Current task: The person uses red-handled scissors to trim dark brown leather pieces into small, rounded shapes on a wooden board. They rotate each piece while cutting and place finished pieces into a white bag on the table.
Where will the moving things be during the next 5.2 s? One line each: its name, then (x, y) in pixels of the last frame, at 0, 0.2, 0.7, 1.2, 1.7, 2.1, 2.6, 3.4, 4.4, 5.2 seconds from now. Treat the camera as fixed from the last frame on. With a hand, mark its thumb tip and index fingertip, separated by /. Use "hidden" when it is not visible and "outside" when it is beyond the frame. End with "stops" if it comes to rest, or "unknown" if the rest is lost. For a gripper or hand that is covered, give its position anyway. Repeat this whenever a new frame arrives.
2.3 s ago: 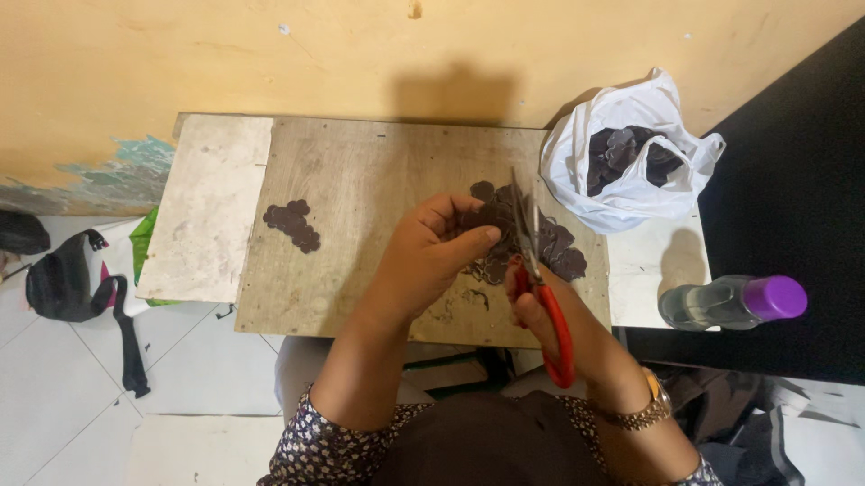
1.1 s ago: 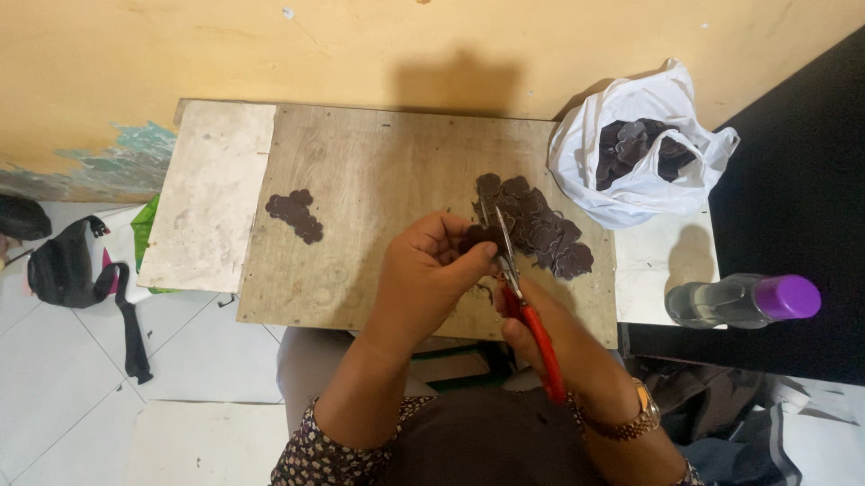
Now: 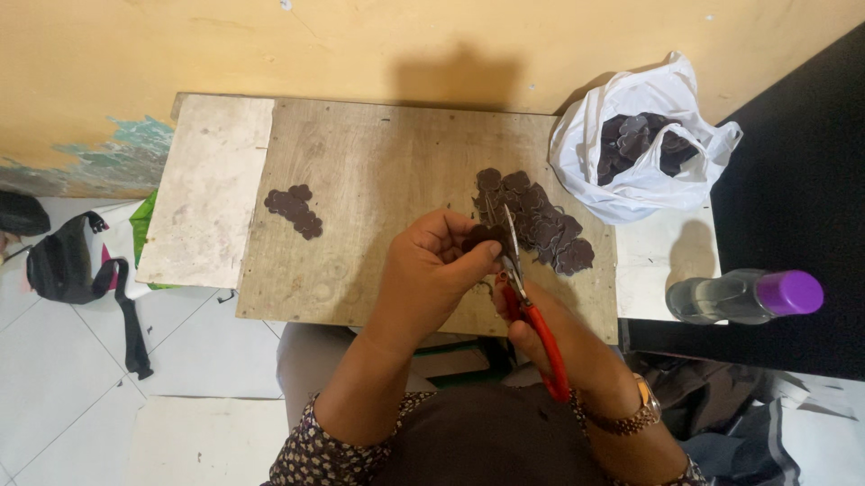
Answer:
brown flower-shaped leather piece: (484, 240) (483, 241) (480, 239) (475, 242) (476, 243) (475, 242) (473, 242) (478, 246) (478, 246) (493, 257)
left hand: (492, 247)/(488, 236) (492, 247)/(487, 237) (487, 244)/(482, 233) (481, 253)/(463, 225) (485, 255)/(464, 227) (483, 252)/(464, 226) (480, 253)/(459, 230) (485, 258)/(464, 230) (482, 254)/(468, 235) (494, 259)/(489, 256)
right hand: (518, 326)/(504, 315) (514, 318)/(505, 317) (520, 320)/(514, 322) (517, 326)/(521, 328) (515, 336)/(510, 325) (515, 327)/(515, 327) (517, 326)/(520, 330) (511, 336)/(510, 330) (513, 334)/(505, 326) (535, 337)/(494, 319)

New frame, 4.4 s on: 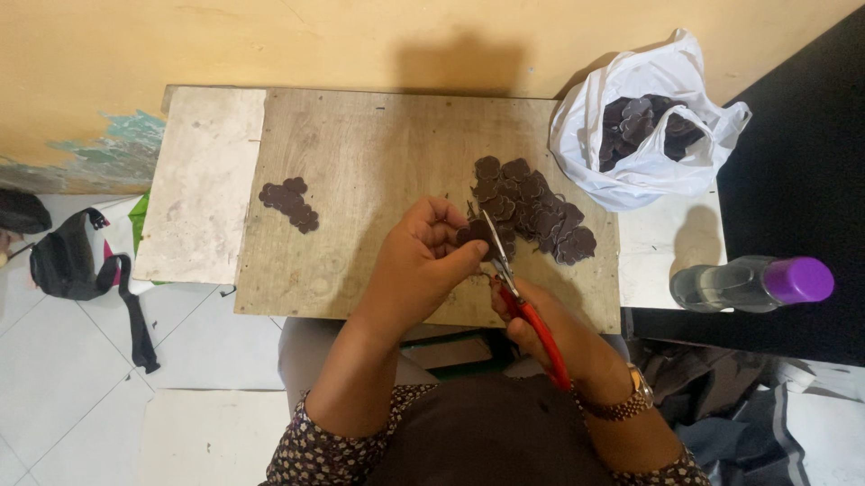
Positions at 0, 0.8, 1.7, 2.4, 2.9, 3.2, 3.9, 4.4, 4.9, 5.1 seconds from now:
brown flower-shaped leather piece: (476, 238) (492, 249) (499, 251) (498, 255) (488, 248) (482, 250) (478, 252) (477, 252) (495, 254) (499, 257)
left hand: (481, 246)/(466, 226) (493, 251)/(488, 247) (498, 247)/(496, 247) (497, 249)/(495, 245) (493, 250)/(484, 230) (489, 259)/(465, 227) (482, 260)/(454, 226) (477, 260)/(449, 226) (497, 257)/(488, 241) (498, 255)/(492, 248)
right hand: (513, 327)/(505, 318) (536, 331)/(494, 311) (531, 325)/(506, 318) (534, 326)/(508, 321) (524, 332)/(504, 312) (524, 337)/(506, 318) (517, 345)/(505, 324) (521, 341)/(509, 326) (530, 338)/(508, 322) (528, 328)/(503, 313)

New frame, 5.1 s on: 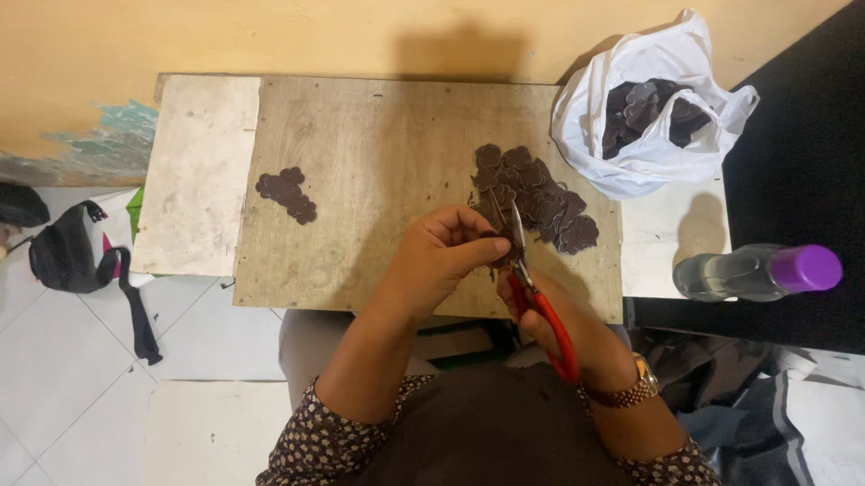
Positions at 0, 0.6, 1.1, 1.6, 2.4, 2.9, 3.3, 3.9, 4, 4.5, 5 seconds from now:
brown flower-shaped leather piece: (500, 247) (509, 245) (511, 245) (517, 258) (511, 253) (508, 251) (507, 249) (505, 250) (503, 250) (496, 253) (493, 254)
right hand: (530, 319)/(504, 304) (523, 308)/(504, 299) (514, 299)/(504, 297) (531, 321)/(503, 304) (522, 313)/(510, 299) (525, 321)/(505, 308) (527, 313)/(509, 308) (526, 306)/(516, 305) (525, 305)/(515, 306) (525, 306)/(516, 311) (524, 313)/(520, 314)

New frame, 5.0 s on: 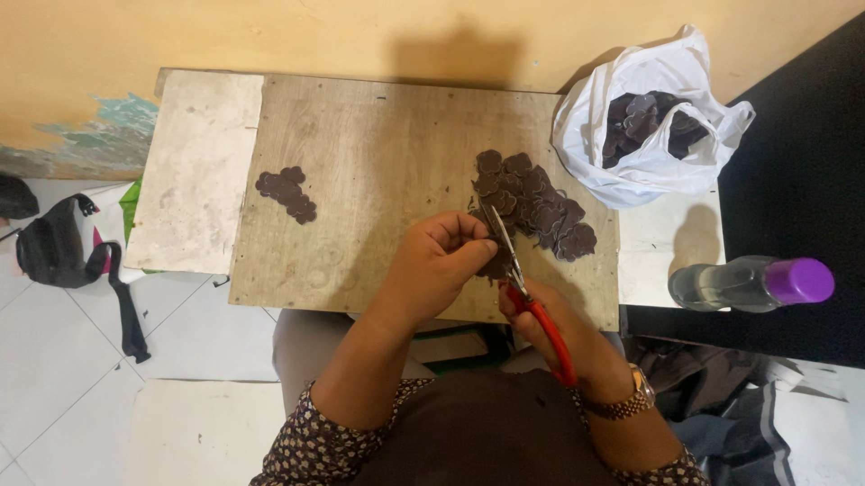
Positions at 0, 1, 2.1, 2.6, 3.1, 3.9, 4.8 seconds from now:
red-handled scissors: (516, 279) (515, 276) (564, 236) (567, 248) stops
brown flower-shaped leather piece: (493, 259) (479, 246) (289, 178) (283, 187) stops
left hand: (488, 245)/(489, 243) (480, 239)/(487, 232) (317, 184)/(274, 164) (402, 234)/(350, 204) (388, 206)/(320, 186) stops
right hand: (523, 318)/(518, 319) (514, 300)/(513, 314) (543, 245)/(534, 265) (538, 250)/(534, 266) stops

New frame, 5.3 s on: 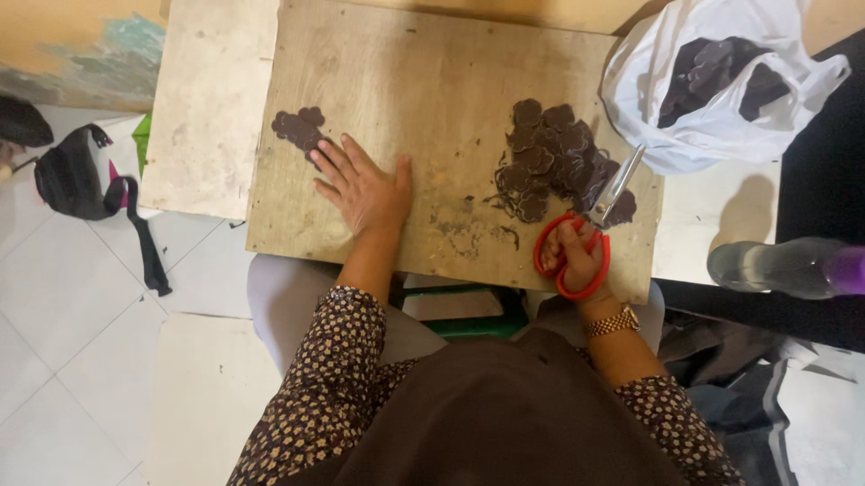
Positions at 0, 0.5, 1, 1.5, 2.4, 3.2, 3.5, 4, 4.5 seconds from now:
left hand: (407, 152)/(336, 130) (408, 153)/(337, 130) (407, 153)/(335, 128) (404, 150)/(333, 128) (399, 154)/(331, 130) (402, 156)/(336, 131) (427, 165)/(384, 123) (528, 165)/(534, 126) (536, 151)/(530, 144)

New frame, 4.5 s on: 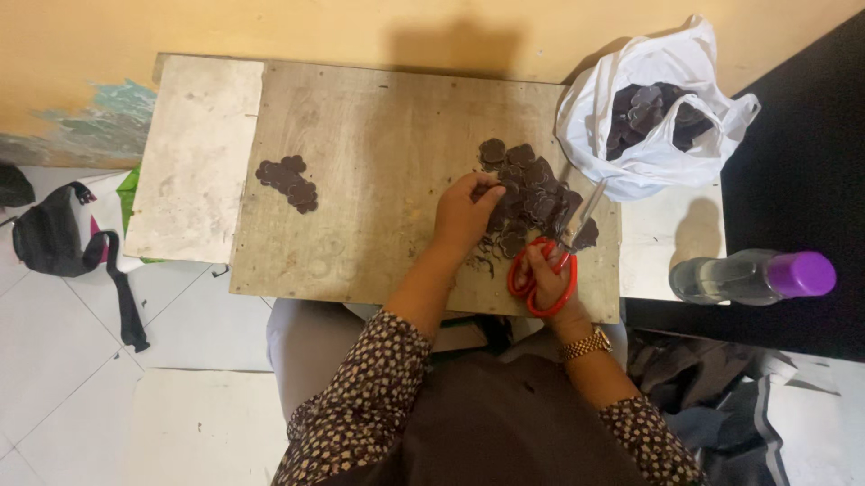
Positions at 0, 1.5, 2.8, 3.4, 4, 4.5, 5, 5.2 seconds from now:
red-handled scissors: (561, 247) (696, 241) (704, 229) (685, 224) (528, 253) (531, 263) stops
brown flower-shaped leather piece: (501, 193) (559, 237) (563, 204) (566, 215) (507, 190) (513, 201) (512, 211) (515, 211)
left hand: (505, 185)/(499, 179) (530, 228)/(523, 189) (531, 215)/(539, 187) (557, 231)/(562, 210) (499, 199)/(497, 186) (511, 211)/(500, 202) (512, 215)/(498, 217) (516, 214)/(500, 216)
right hand: (528, 237)/(523, 261) (585, 245)/(614, 249) (608, 232)/(624, 238) (585, 238)/(610, 244) (483, 291)/(490, 279) (489, 300)/(482, 279) (486, 301)/(486, 269) (490, 298)/(486, 262)

